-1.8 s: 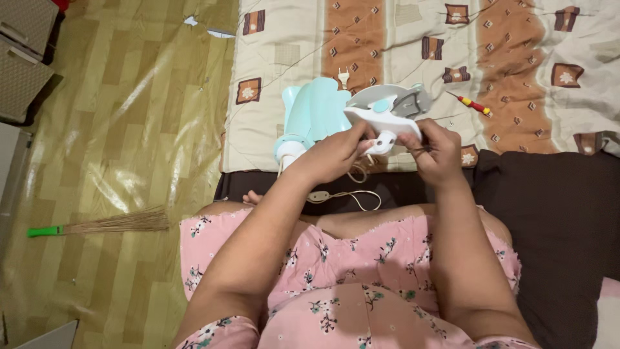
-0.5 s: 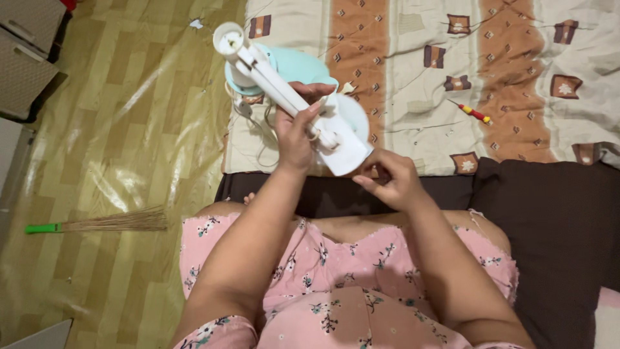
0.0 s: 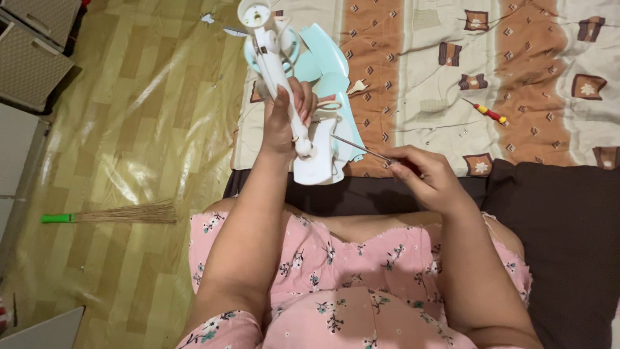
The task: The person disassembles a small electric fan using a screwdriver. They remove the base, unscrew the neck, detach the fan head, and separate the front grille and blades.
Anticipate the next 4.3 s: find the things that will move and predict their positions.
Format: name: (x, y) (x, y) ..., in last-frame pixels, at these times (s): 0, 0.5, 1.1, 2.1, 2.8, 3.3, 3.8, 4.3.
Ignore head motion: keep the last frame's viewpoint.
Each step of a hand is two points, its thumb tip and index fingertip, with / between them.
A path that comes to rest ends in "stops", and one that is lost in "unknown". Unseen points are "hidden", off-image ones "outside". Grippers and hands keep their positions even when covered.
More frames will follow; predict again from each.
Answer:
white and teal clip fan body: (283, 95) (291, 99) (314, 105) (314, 105) (329, 114) (330, 112) (333, 115) (335, 119)
long red-handled screwdriver: (376, 155) (363, 170) (369, 172) (366, 168) (377, 170) (376, 166) (378, 170) (433, 152)
left hand: (277, 87)/(295, 107) (263, 85)/(295, 114) (308, 101)/(320, 127) (313, 96)/(323, 122) (332, 99)/(335, 128) (332, 99)/(335, 127) (330, 97)/(341, 128) (341, 100)/(354, 98)
right hand: (393, 167)/(385, 152) (380, 179)/(377, 170) (375, 182)/(393, 172) (376, 176)/(383, 170) (384, 181)/(392, 170) (388, 174)/(396, 164) (391, 160)/(396, 171) (437, 147)/(438, 147)

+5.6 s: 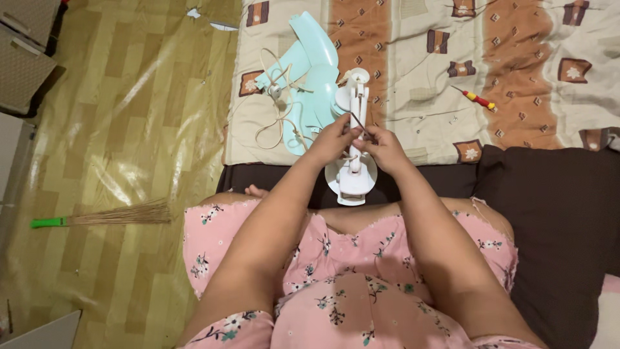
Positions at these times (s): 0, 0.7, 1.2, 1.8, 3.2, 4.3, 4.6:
white and teal clip fan body: (356, 136) (354, 136) (355, 136) (355, 136) (358, 149) stops
long red-handled screwdriver: (361, 127) (365, 130) (366, 131) (369, 143) (399, 119) (405, 117) (407, 117)
left hand: (360, 130)/(359, 119) (358, 127)/(349, 128) (357, 127)/(348, 128) (358, 129)/(353, 122) (365, 145)/(357, 134) (364, 138)/(358, 130) (362, 138)/(356, 129)
right hand: (356, 144)/(354, 137) (357, 142)/(357, 140) (358, 143)/(355, 133) (356, 149)/(360, 137) (374, 135)/(377, 128) stops

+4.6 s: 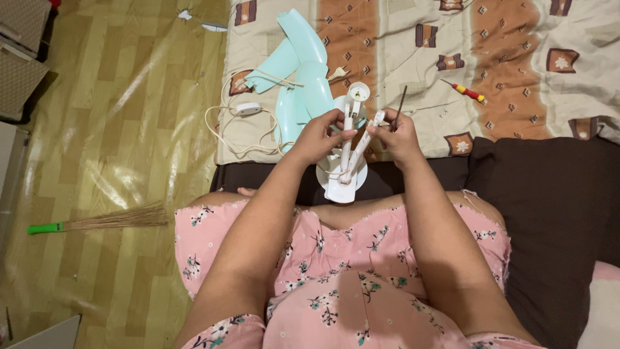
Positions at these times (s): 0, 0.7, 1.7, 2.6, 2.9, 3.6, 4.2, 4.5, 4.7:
white and teal clip fan body: (351, 144) (352, 143) (301, 99) (311, 107) (313, 100) (317, 97) (290, 86) (294, 86) (298, 93)
long red-handled screwdriver: (399, 111) (389, 113) (393, 129) (430, 140) (437, 137) (446, 138) (422, 117) (431, 126) (435, 134)
left hand: (354, 134)/(348, 126) (358, 133)/(351, 123) (245, 68)/(263, 50) (264, 76)/(289, 71) (267, 78)/(293, 73) (270, 78)/(293, 73) (280, 78)/(237, 44) (276, 86)/(240, 45) (274, 84)/(245, 45)
right hand: (370, 128)/(373, 123) (367, 123)/(368, 119) (386, 149)/(369, 111) (410, 162)/(393, 93) (420, 159)/(401, 91) (445, 159)/(409, 92) (410, 127)/(382, 107) (397, 139)/(389, 111) (392, 145)/(391, 116)

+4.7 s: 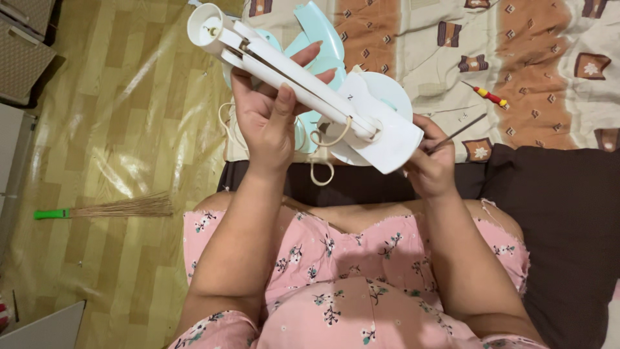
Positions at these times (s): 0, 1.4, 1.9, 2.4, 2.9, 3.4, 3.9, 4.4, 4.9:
white and teal clip fan body: (310, 91) (318, 108) (291, 90) (298, 92) (294, 89) (303, 83) (302, 79) (336, 95) (330, 96)
long red-handled screwdriver: (451, 137) (471, 169) (436, 138) (438, 138) (460, 145) (458, 146) (399, 139) (408, 133) (405, 166)
left hand: (285, 84)/(257, 42) (272, 79)/(277, 49) (270, 76)/(238, 58) (307, 90)/(268, 66) (271, 76)/(225, 38) (313, 93)/(252, 40) (331, 106)/(300, 50) (343, 117)/(355, 104) (320, 114)/(328, 87)
right hand: (406, 147)/(405, 116) (413, 179)/(411, 138) (401, 146)/(383, 130) (402, 150)/(386, 125) (408, 158)/(404, 119) (414, 159)/(399, 119) (398, 139)/(376, 120) (394, 142)/(388, 118) (382, 165)/(369, 143)

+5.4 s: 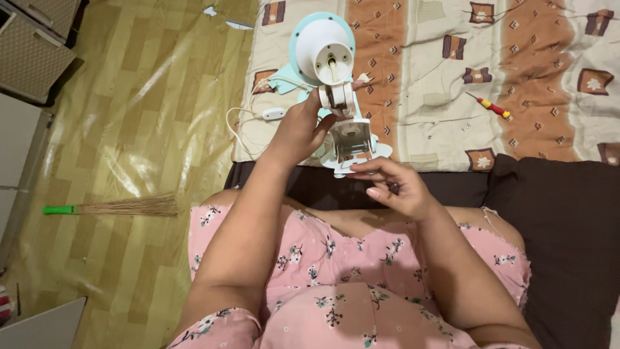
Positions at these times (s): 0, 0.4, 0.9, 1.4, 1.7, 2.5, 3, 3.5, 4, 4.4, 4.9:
white and teal clip fan body: (335, 100) (329, 97) (358, 115) (373, 157) (373, 150) (359, 157) (359, 155) (360, 154) (362, 152) (359, 147) (354, 144)
long red-handled screwdriver: (392, 186) (386, 191) (415, 162) (424, 129) (462, 115) (453, 129) stops
left hand: (334, 119)/(319, 79) (335, 118)/(327, 82) (354, 140)/(358, 109) (379, 161)/(374, 128) (381, 145)/(373, 123) (368, 136)/(357, 125) (365, 135)/(355, 124) (367, 134)/(353, 125) (367, 133)/(356, 121) (360, 128)/(355, 117) (354, 117)/(354, 116)
right hand: (371, 190)/(359, 169) (367, 199)/(351, 177) (388, 155)/(385, 136) (417, 133)/(415, 129) (456, 128)/(456, 123) (361, 150)/(363, 133) (369, 150)/(370, 130) (375, 148)/(377, 138) (369, 148)/(372, 124) (365, 156)/(367, 142) (348, 164)/(349, 148)

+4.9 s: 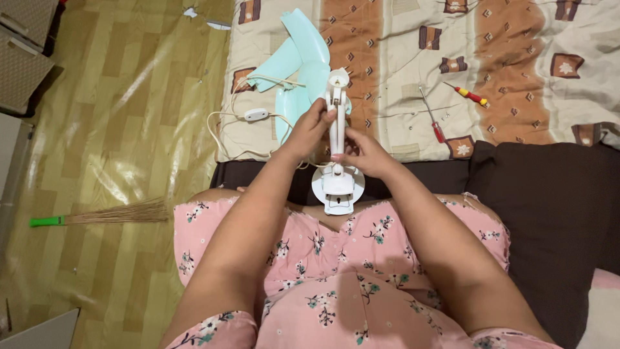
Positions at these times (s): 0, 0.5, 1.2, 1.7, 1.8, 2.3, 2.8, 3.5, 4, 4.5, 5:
white and teal clip fan body: (337, 139) (330, 140) (326, 133) (334, 116) (333, 108) (318, 99) (314, 99) (311, 104) (312, 111) (312, 112) (339, 95)
left hand: (335, 111)/(336, 110) (324, 105)/(327, 111) (319, 96)/(322, 102) (328, 103)/(327, 85) (319, 97)/(318, 78) (275, 79)/(288, 70) (263, 75)/(287, 67) (270, 73)/(294, 65) (266, 74)/(295, 69) (262, 76)/(296, 67) (345, 124)/(346, 104)
right hand: (333, 159)/(332, 143) (328, 165)/(330, 143) (352, 173)/(345, 166) (341, 169)/(338, 173) (341, 162)/(338, 164) (345, 158)/(354, 148) (347, 164)/(354, 150) (344, 171)/(350, 154) (339, 187)/(342, 167) (357, 215)/(362, 181) (416, 153)/(412, 143)

